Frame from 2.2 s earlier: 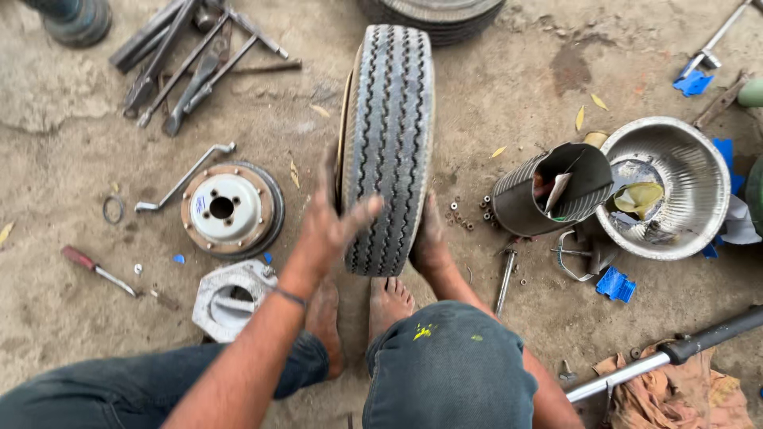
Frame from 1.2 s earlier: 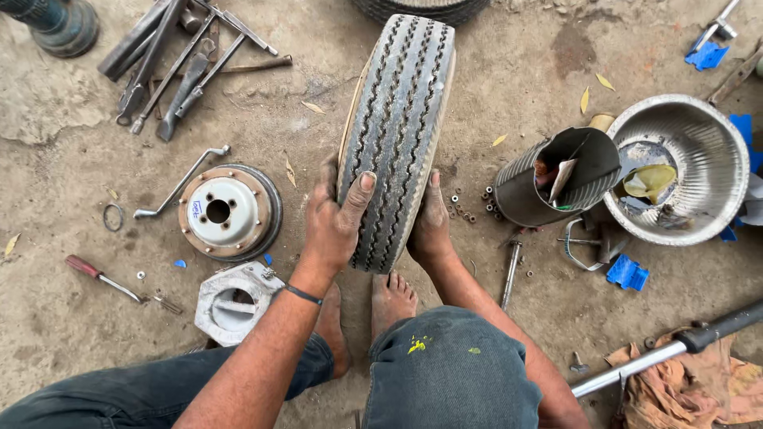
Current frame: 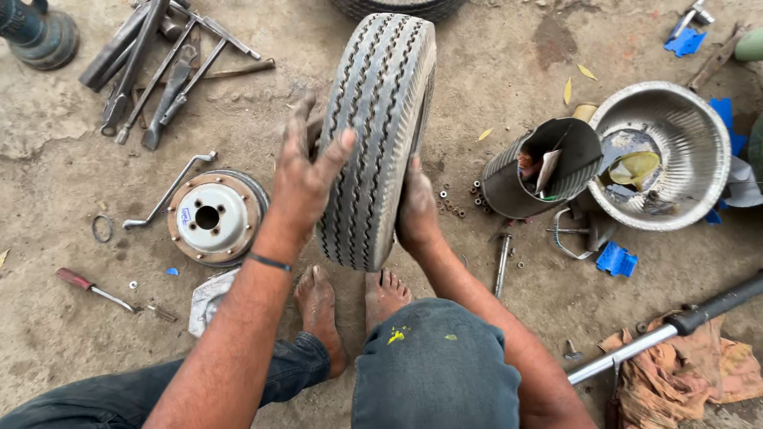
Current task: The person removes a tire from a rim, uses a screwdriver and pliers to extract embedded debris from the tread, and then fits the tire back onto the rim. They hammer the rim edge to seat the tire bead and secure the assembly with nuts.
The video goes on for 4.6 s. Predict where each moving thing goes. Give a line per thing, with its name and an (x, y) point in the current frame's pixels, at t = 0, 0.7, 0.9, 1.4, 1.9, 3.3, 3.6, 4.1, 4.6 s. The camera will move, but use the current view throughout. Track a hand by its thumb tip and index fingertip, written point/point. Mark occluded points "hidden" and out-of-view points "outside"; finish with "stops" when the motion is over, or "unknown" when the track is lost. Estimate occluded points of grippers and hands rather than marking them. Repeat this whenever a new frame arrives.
tire with cream and silver rim: (377, 141) (365, 136) (359, 143) (328, 161) (361, 150) (434, 195) (401, 246) (461, 190) (449, 171)
studded brake drum hub: (217, 218) (217, 218) (217, 218) (217, 218) (217, 218) (321, 189) (314, 183) stops
left hand: (353, 136)/(314, 101) (345, 132)/(306, 105) (343, 123)/(305, 109) (266, 108)/(247, 95) (259, 103)/(276, 96) (340, 196)/(333, 193) (230, 174)/(227, 174) (299, 224)/(293, 207) (228, 294)/(229, 292)
right hand: (420, 175)/(383, 180) (360, 261)/(377, 177) (345, 260)/(377, 194) (371, 272)/(356, 210) (383, 283)/(393, 212) (479, 247)/(475, 202) (481, 313)/(457, 235) (550, 247)/(525, 196) (539, 240)/(527, 189)

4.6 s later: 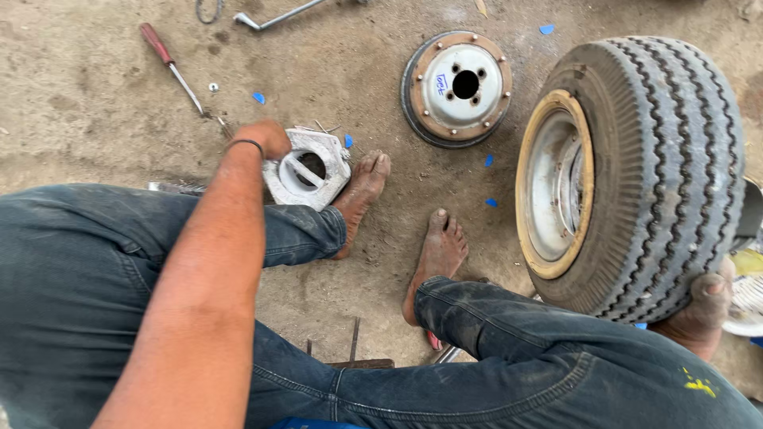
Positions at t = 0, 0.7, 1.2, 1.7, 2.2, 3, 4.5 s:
tire with cream and silver rim: (626, 179) (552, 235) (498, 169) (470, 111) (459, 102) (455, 101) (463, 106)
left hand: (275, 146)/(273, 144) (462, 0)/outside (408, 66)/(398, 75) (315, 31)/(346, 57) (348, 46)/(340, 47) (358, 47)/(345, 46) (444, 145)/(447, 123)
right hand: (700, 302)/(684, 242) (628, 289)/(587, 219) (642, 81)/(626, 77) (649, 129)/(599, 121) (580, 100)/(553, 109) (561, 87)/(549, 102) (555, 201)/(567, 196)

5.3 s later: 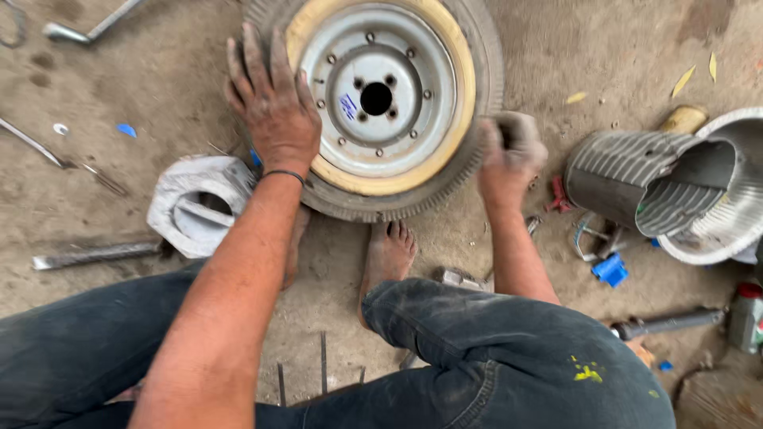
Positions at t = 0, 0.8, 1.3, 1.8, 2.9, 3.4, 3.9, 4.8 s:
tire with cream and silver rim: (372, 91) (377, 106) stops
small steel nut: hidden (342, 111) (319, 117) (321, 121) (320, 117) (319, 119) (321, 117) (326, 117)
right hand: (481, 127)/(487, 132) (343, 117)/(346, 108) (325, 128)/(327, 115) stops

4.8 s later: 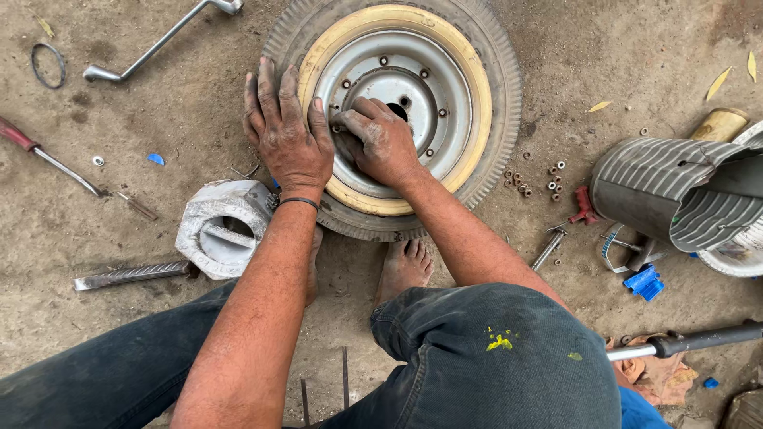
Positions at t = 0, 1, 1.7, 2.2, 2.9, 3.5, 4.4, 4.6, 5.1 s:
small steel nut: (337, 127) (341, 124) (356, 148) stops
small steel nut: hidden hidden hidden hidden (406, 118) (354, 113) (342, 123) stops
left hand: (315, 98)/(291, 67) (320, 98)/(294, 67) (321, 77)/(274, 51) (350, 73)/outside (320, 106)/(247, 97) (322, 104)/(246, 94) stops
right hand: (338, 137)/(336, 120) (341, 135)/(350, 120) (504, 117)/(515, 118) (545, 156)/(554, 156) (416, 117)/(423, 116) (353, 113)/(368, 107) (348, 133)/(345, 107) (347, 133)/(347, 113) (348, 136)/(346, 117)

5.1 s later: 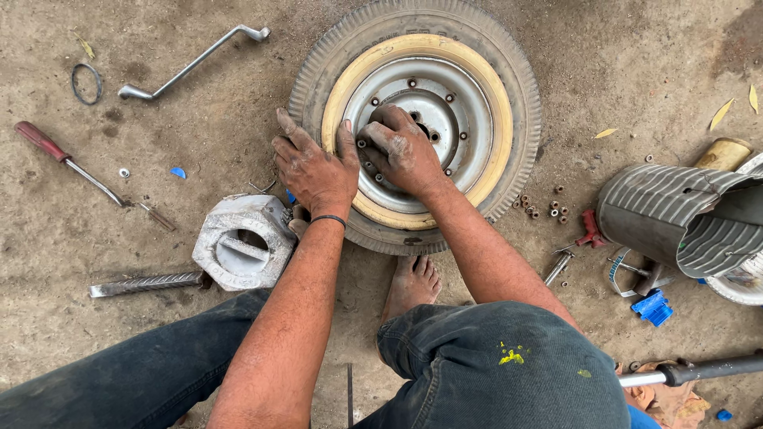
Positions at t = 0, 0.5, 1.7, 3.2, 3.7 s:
left hand: (343, 122)/(274, 110) (341, 123)/(271, 111) (344, 123)/(272, 111) (340, 88)/(288, 61) (339, 88)/(287, 63)

